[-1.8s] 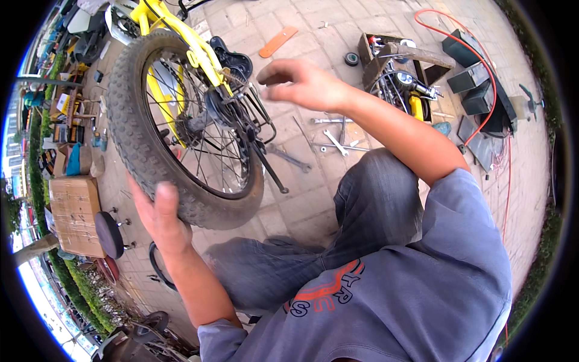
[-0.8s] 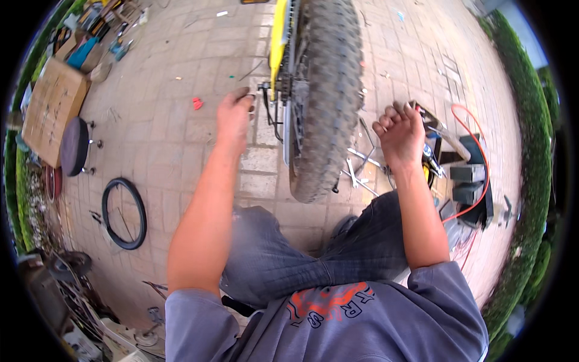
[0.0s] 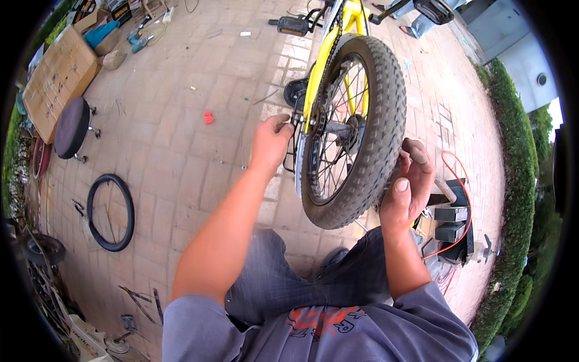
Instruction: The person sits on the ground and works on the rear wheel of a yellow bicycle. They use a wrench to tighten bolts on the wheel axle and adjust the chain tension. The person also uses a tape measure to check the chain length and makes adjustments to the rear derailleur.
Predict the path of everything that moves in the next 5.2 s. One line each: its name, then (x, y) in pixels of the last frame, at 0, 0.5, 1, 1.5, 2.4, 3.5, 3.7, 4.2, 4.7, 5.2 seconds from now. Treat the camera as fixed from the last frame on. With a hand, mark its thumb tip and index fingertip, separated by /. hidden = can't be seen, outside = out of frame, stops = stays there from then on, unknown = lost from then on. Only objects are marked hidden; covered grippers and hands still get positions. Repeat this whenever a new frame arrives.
black pedal with orange reflector: (292, 25) (292, 25) (292, 25) (292, 25) (292, 25) (294, 38) (294, 43) (290, 51) stops
bicycle chain: (326, 74) (326, 74) (326, 74) (326, 74) hidden (333, 40) (333, 36) (330, 36) (333, 39) (372, 20)
left hand: (290, 128)/(287, 118) (307, 150)/(306, 152) (304, 137)/(307, 140) (299, 145)/(304, 144) (270, 112)/(255, 103) (286, 50)/(287, 24) (285, 58)/(293, 37) (282, 60)/(288, 46) (281, 62)/(287, 48) (277, 61)/(281, 49)
right hand: (399, 182)/(414, 149) (381, 209)/(401, 170) (388, 231)/(405, 195) (391, 176)/(404, 159) (322, 17)/(323, 21) (344, 6)/(345, 9) (345, 7)/(346, 11) outside/(343, 4) (344, 8)/(343, 9) (372, 35)/(371, 32)

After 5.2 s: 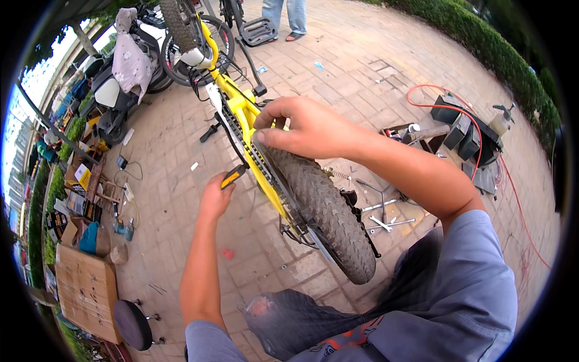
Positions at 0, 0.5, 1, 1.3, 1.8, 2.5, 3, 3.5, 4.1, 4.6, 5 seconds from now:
black pedal with orange reflector: (233, 176) (227, 182) (233, 183) (228, 184) (226, 184) (227, 182) (228, 181) (229, 183) (224, 185) (225, 185) (228, 181)
bicycle chain: (249, 149) (249, 149) (259, 133) (247, 130) (229, 135) (230, 141) (230, 136) (228, 137) (221, 131) (223, 128) (226, 125)
left hand: (232, 186)/(226, 174) (226, 192)/(219, 183) stops
right hand: (265, 141)/(263, 131) (291, 188)/(276, 165) (285, 163)/(277, 143) (267, 160)/(263, 144) (223, 132)/(229, 122) (230, 136)/(228, 128) (230, 132)/(236, 124) (228, 131)/(233, 121) (228, 120)/(207, 103) (233, 117)/(211, 98) (236, 112)/(220, 94)

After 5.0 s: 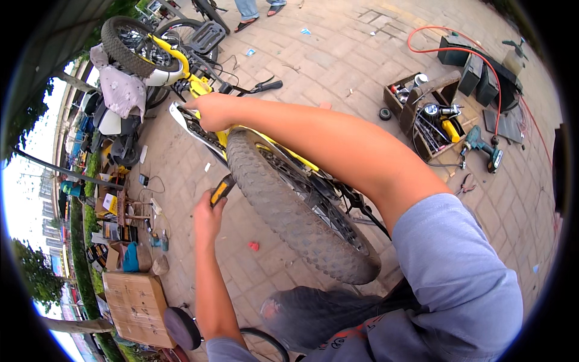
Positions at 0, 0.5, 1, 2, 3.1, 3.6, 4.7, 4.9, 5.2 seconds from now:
black pedal with orange reflector: (222, 190) (224, 192) (232, 188) (231, 188) (196, 185) (156, 161) (150, 110) (179, 124) (220, 161)
bicycle chain: (206, 135) (236, 154) stops
left hand: (224, 199)/(216, 192) (227, 201)/(220, 193) (234, 198)/(225, 192) (233, 197)/(225, 192) (200, 196)/(189, 189) (156, 174)/(146, 168) (151, 124)/(139, 113) (180, 137)/(169, 127) (224, 169)/(211, 161)
right hand: (207, 123)/(189, 109) (182, 116)/(196, 101) (187, 117)/(194, 109) (191, 140)/(194, 114) (189, 128)/(192, 119) (182, 106)/(186, 96) (296, 266)/(258, 211) (317, 265)/(285, 189) (333, 269)/(320, 175)

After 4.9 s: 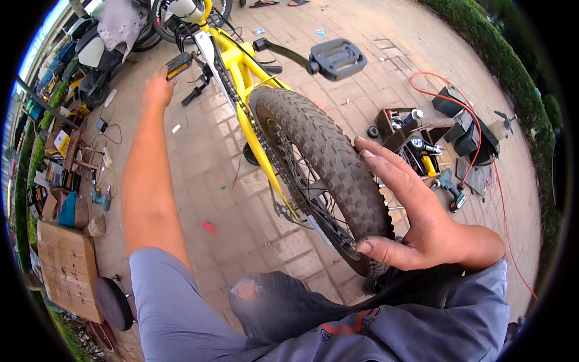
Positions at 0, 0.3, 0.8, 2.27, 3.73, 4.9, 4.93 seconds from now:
dark double open-ended wrench: hidden hidden hidden (388, 192) (340, 211) (473, 145) (469, 139)
bicycle rear wheel with fat knobby tire: (321, 181) (323, 183) (331, 179) (299, 197) (288, 205) (296, 171) (293, 173)
black pedal with orange reflector: (178, 65) (209, 121) (219, 151) stops
left hand: (173, 79)/(165, 65) (209, 130)/(197, 116) (224, 172)/(203, 157) (352, 237)/(304, 231) (387, 243)/(313, 249) (371, 212)/(305, 198) (371, 213)/(305, 199)
right hand: (365, 248)/(368, 156) (376, 254)/(377, 157) (375, 236)/(357, 145) (370, 181)/(373, 178) (338, 234)/(334, 227) (367, 130)/(362, 132) (366, 128)/(361, 128)

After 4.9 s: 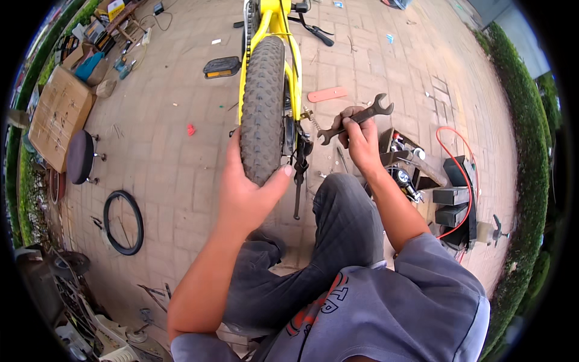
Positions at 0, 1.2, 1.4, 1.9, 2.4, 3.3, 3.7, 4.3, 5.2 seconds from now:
dark double open-ended wrench: (356, 119) (336, 89) (327, 85) (333, 94) (361, 88) (320, 130) (312, 129) (323, 126) (330, 126)
bicycle rear wheel with fat knobby tire: (264, 113) (261, 127) (258, 126) (263, 125) (262, 124) (263, 127) (264, 127) (259, 125) (259, 129)
left hand: (287, 169)/(248, 127) (273, 183)/(236, 145) (269, 186)/(232, 148) (272, 185)/(245, 150) (272, 189)/(235, 148) (264, 186)/(228, 148) (264, 185)/(235, 151) (265, 189)/(229, 150) (270, 190)/(233, 151)
right hand: (347, 118)/(343, 115) (305, 94)/(306, 102) (303, 93)/(300, 105) (310, 89)/(309, 97) (342, 84)/(340, 90) (292, 153)/(290, 132) (291, 147)/(293, 131) (294, 148)/(295, 133) (296, 147)/(300, 131)

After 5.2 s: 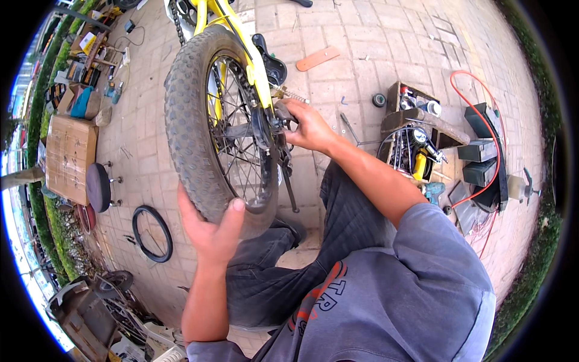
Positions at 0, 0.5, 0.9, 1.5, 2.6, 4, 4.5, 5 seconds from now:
dark double open-ended wrench: (284, 116) (281, 116) (283, 114) (287, 113) (330, 93) (279, 72) (295, 79) (332, 87)
left hand: (238, 202)/(195, 168) (325, 208)/(289, 176) (283, 155)/(277, 149) (304, 147)/(291, 133) (302, 152)/(297, 147) (303, 149)/(297, 144) (293, 139)/(295, 137) (268, 147)/(278, 139)
right hand: (281, 132)/(281, 114) (280, 131)/(278, 109) (283, 129)/(281, 109) (288, 131)/(285, 112) (316, 75)/(322, 85) (271, 53)/(277, 68) (294, 59)/(295, 69) (341, 66)/(339, 77)

